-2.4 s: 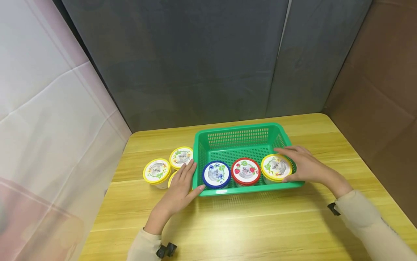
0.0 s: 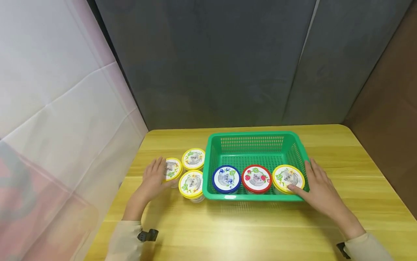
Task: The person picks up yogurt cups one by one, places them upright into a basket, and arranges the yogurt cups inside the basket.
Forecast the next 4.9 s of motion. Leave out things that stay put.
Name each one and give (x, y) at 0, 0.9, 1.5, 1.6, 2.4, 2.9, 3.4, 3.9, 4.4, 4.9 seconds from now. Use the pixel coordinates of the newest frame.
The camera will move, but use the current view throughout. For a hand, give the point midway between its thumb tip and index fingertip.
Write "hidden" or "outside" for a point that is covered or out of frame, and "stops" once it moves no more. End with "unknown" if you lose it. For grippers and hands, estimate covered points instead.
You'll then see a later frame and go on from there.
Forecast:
yogurt cup with yellow lid: (171, 171) (170, 171) (165, 166) (165, 166) (176, 150) (190, 141) (211, 138) (222, 140) (228, 145) (228, 150)
left hand: (163, 169) (162, 168) (155, 163) (155, 163) (168, 147) (181, 138) (201, 135) (213, 137) (219, 142) (219, 147)

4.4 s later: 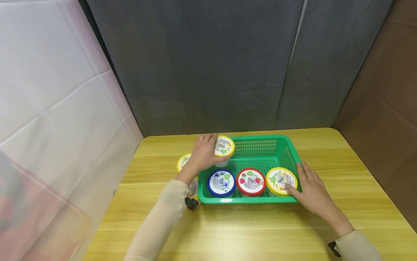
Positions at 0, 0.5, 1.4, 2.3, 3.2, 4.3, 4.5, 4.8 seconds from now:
yogurt cup with yellow lid: (222, 149) (222, 153) (222, 157) stops
left hand: (214, 146) (214, 151) (216, 155) (218, 155) (215, 155) (186, 157) stops

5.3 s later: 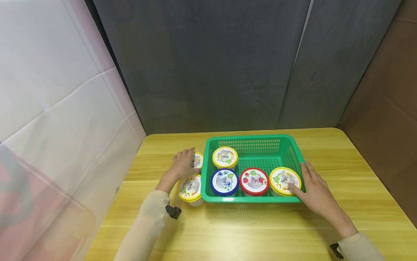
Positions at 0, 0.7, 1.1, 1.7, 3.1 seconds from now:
yogurt cup with yellow lid: (194, 162) (192, 160) (189, 154) (189, 145) hidden
left hand: (190, 158) (186, 156) (182, 150) (181, 140) unknown

